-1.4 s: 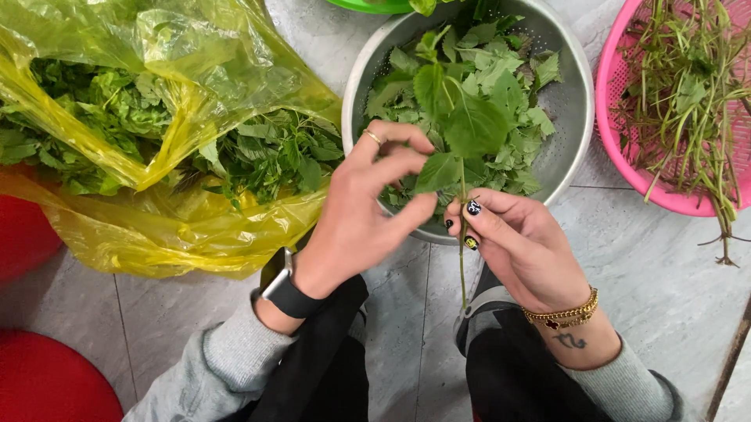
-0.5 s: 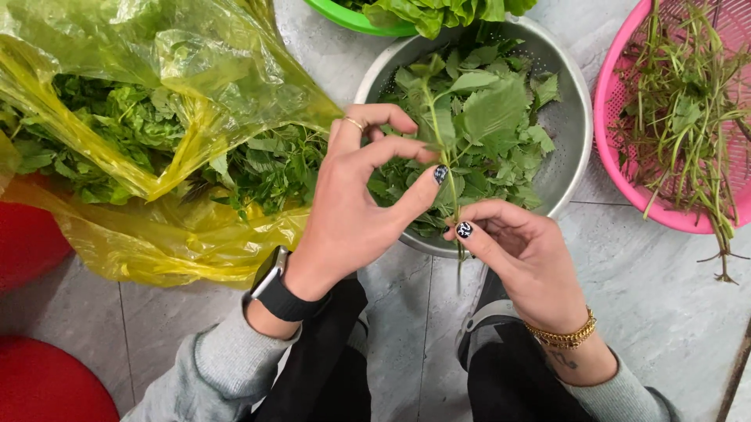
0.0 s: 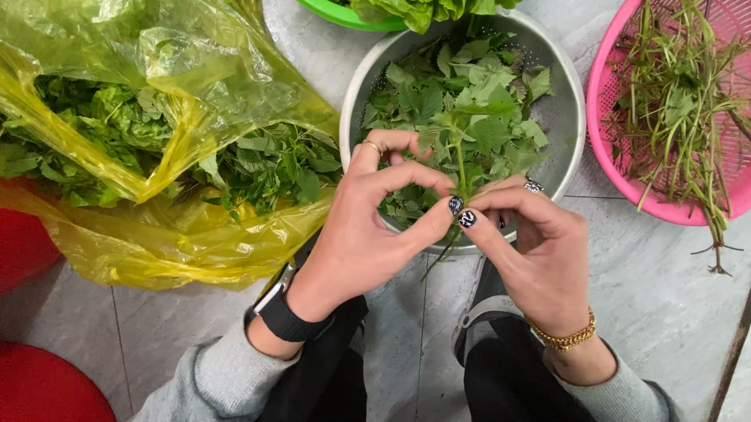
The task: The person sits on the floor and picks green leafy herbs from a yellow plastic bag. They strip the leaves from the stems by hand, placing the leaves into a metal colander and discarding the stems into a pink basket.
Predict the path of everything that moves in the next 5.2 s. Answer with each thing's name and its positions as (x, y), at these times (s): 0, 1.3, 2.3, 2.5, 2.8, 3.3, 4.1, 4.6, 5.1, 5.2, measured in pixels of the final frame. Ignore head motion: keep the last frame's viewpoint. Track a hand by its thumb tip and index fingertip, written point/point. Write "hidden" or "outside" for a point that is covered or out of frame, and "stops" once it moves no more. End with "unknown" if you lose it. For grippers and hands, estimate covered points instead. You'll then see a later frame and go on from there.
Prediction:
leafy herb sprig with thin stem: (462, 182) (469, 196) (471, 195) (469, 195) (462, 201) (459, 208) (466, 209) (461, 201) (467, 191) (472, 197)
left hand: (448, 207)/(451, 196) (440, 205)/(437, 192) (425, 194)/(427, 187) (435, 194)/(427, 186) (446, 196)/(452, 181) (450, 195)/(442, 190) (442, 174)/(473, 173) (427, 168)/(435, 159) (460, 213)/(461, 209) (464, 225)/(462, 216)
right hand: (463, 216)/(465, 210) (470, 216)/(472, 214) (470, 216)/(474, 216) (468, 215)/(473, 214) (462, 221)/(467, 220) (459, 227)/(464, 228) (465, 224)/(476, 230) (465, 217)/(471, 220) (482, 212)/(480, 194) (477, 214)/(476, 199)

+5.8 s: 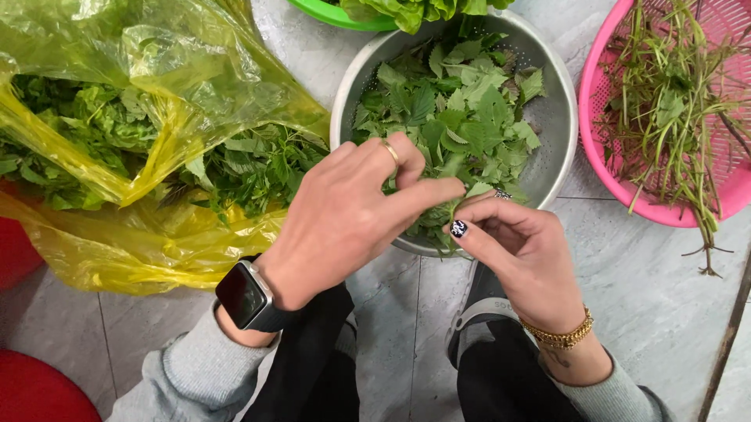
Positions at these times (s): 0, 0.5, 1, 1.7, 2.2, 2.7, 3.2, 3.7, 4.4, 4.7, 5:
leafy herb sprig with thin stem: (455, 211) (451, 211) (456, 206) (449, 215) (453, 211) (653, 199) hidden hidden hidden hidden hidden
long herb sprig with broad leaves: hidden hidden hidden hidden hidden hidden hidden hidden (244, 173) (242, 171) (211, 160)
left hand: (421, 188)/(451, 177) (432, 203)/(439, 185) (435, 215)/(436, 191) (428, 197)/(444, 173) (425, 194)/(435, 184) (409, 175)/(408, 108) (395, 231)/(408, 215) (271, 205)/(266, 214) (245, 210)/(243, 214) (226, 201)/(228, 206) (174, 165)/(172, 159)
right hand: (456, 232)/(453, 226) (454, 230)/(453, 226) (461, 221)/(461, 216) (456, 228)/(449, 218) (464, 225)/(455, 215) (684, 190)/(680, 183) (710, 202)/(709, 206) (440, 247)/(427, 226) (407, 323)/(391, 287) stops

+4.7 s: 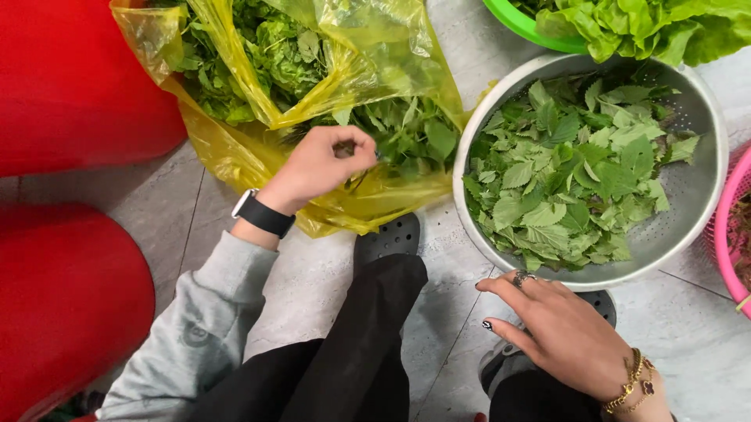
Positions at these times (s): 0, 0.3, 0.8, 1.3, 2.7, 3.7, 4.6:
long herb sprig with broad leaves: (393, 135) (387, 116) (438, 176) (473, 204) (711, 139) (664, 136) (670, 139)
branched herb sprig with pointed leaves: hidden hidden hidden (454, 121) (508, 83) stops
left hand: (373, 156)/(374, 161) (366, 109)/(365, 104) (435, 164)/(431, 160) (432, 153)/(434, 172) (416, 143)/(405, 111) (638, 231)/(647, 187) (618, 209)/(639, 170)
right hand: (489, 325)/(481, 287) (485, 326)/(478, 289) (485, 281)/(466, 271) (505, 286)/(488, 297) (672, 276)/(636, 261) (635, 266)/(600, 263) (631, 266)/(595, 259)

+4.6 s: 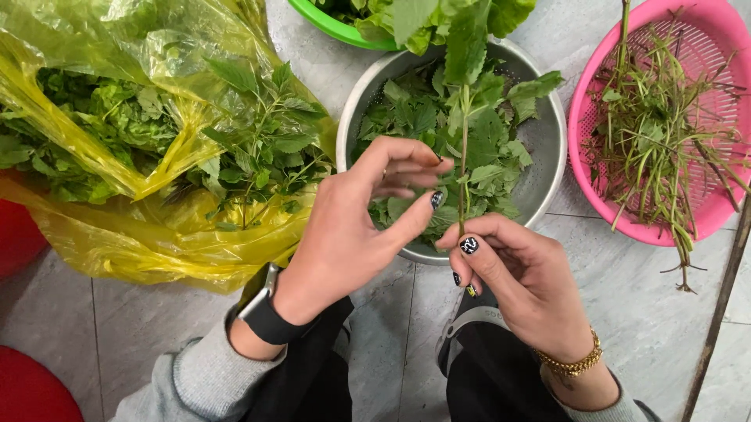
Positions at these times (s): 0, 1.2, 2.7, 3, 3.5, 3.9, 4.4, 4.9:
long herb sprig with broad leaves: (465, 123) (469, 125) (511, 137) (510, 152) (468, 153) (459, 156) (473, 175) (463, 174)
left hand: (433, 200)/(434, 162) (425, 200)/(435, 179) (460, 234)/(461, 232) (453, 209)/(445, 194) (447, 187)/(450, 194) (439, 204)/(438, 187) (440, 213)/(442, 168) (436, 208)/(446, 191)
right hand: (468, 244)/(444, 245) (469, 238)/(448, 232) (473, 225)/(472, 211) (469, 231)/(467, 222) (457, 241)/(452, 243) (459, 238)/(452, 233) (466, 234)/(452, 230) (457, 242)/(450, 236)

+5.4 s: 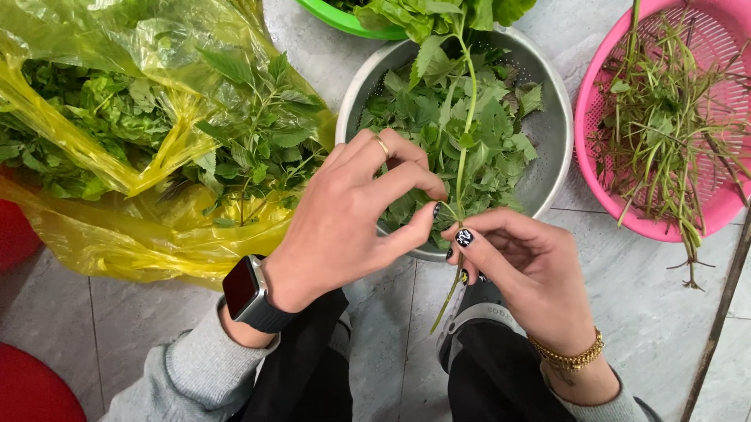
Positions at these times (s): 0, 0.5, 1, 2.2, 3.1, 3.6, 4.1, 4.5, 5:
long herb sprig with broad leaves: (461, 173) (473, 184) (473, 186) (486, 202) (474, 210) (459, 218) (462, 216) (462, 216) (461, 222)
left hand: (434, 203)/(434, 191) (412, 187)/(428, 156) (433, 199)/(439, 189) (465, 237)/(447, 232) (431, 201)/(439, 179) (440, 211)/(433, 212) (434, 195)/(419, 178) (456, 215)/(464, 187) (453, 204)/(447, 195)
right hand: (460, 240)/(448, 236) (473, 237)/(461, 232) (470, 234)/(455, 233) (485, 223)/(484, 215) (473, 229)/(473, 228) (462, 242)/(464, 234) stops

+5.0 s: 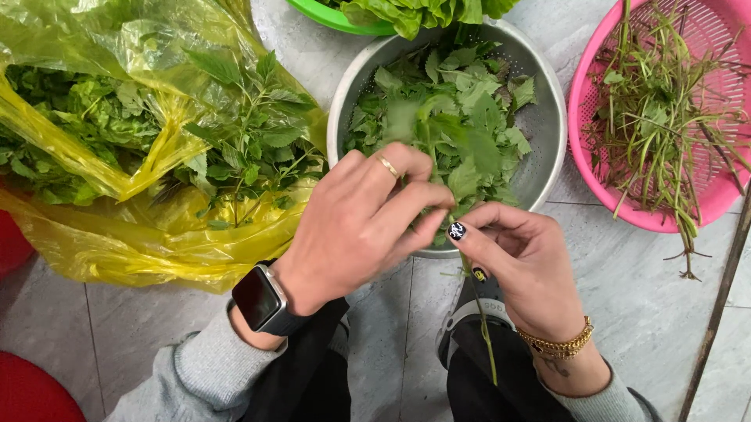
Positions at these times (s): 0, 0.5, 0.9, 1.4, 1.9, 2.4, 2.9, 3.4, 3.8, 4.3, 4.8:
long herb sprig with broad leaves: (453, 219) (465, 213) (458, 215) (460, 212) (449, 216) (469, 206) (471, 206) (474, 202) (490, 195) (481, 199) (492, 200)
left hand: (444, 202)/(437, 193) (438, 200)/(443, 197) (442, 198)/(434, 186) (424, 179)/(417, 153) (387, 155)/(377, 140) (379, 155)/(381, 143) (404, 168)/(400, 136) (375, 140)/(381, 125) (395, 144)/(383, 111) (386, 153)/(387, 137) (409, 161)/(414, 132)
right hand: (455, 235)/(456, 233) (463, 222)/(465, 226) (458, 227)/(459, 224) (461, 224)/(464, 229) (455, 233)/(458, 237) (481, 219)/(474, 213) (478, 219)/(463, 221) (482, 216)/(467, 216) (499, 204)/(484, 207) (497, 206)/(481, 210) (505, 209)/(492, 211)

